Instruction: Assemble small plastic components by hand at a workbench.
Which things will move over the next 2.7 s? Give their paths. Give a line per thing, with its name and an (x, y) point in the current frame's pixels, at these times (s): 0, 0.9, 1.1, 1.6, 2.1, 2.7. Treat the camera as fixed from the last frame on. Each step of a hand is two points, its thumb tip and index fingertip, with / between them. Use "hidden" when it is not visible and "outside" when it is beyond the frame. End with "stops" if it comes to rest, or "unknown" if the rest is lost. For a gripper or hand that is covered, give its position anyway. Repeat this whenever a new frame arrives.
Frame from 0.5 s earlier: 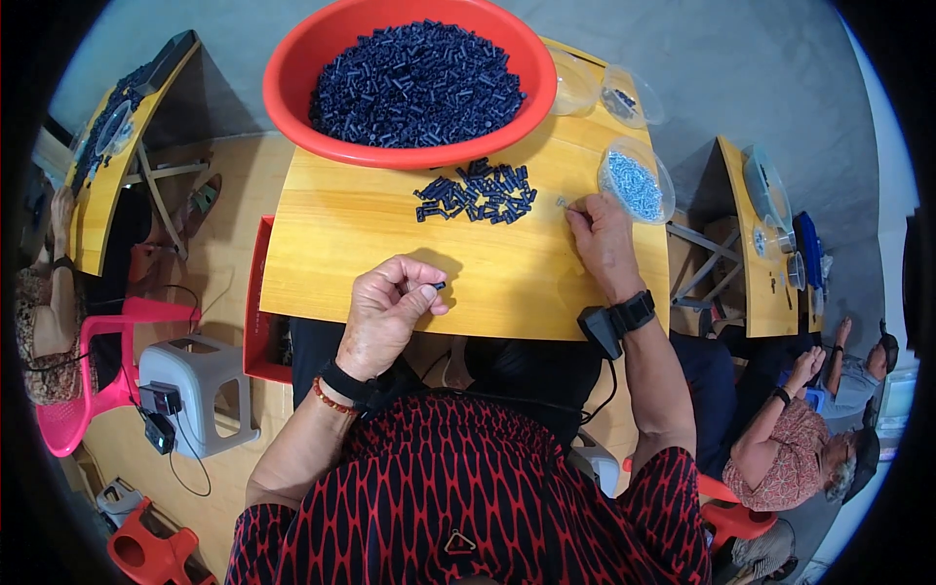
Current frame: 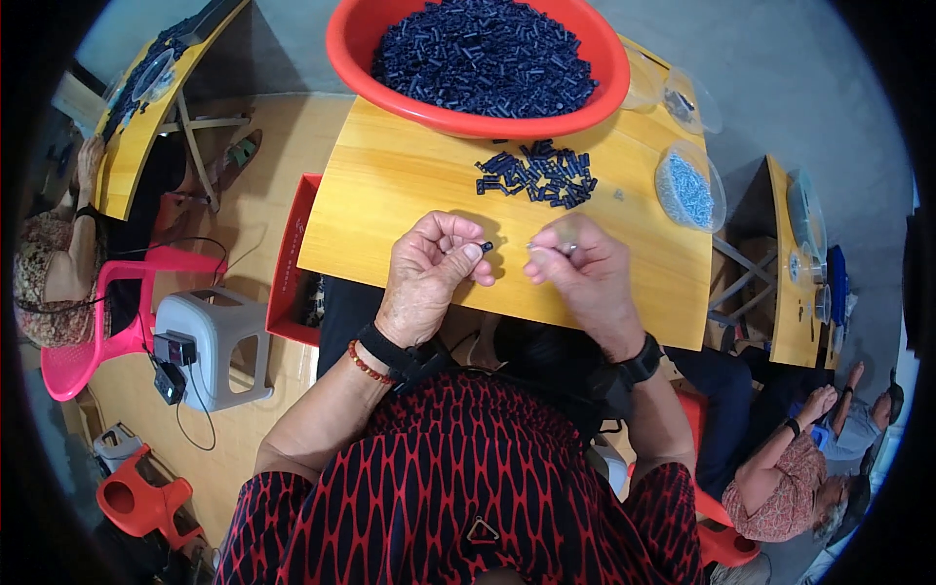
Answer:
tiny light blue insert: (529, 250) (493, 246) hidden hidden hidden hidden
dark blue plastic tube piece: hidden hidden hidden (507, 192) (504, 193) (491, 233)
right hand: (540, 252)/(542, 245) (508, 258)/(507, 241) (505, 257)/(503, 250) (522, 201)/(524, 193) (511, 203)/(519, 198) (506, 240)/(501, 230)

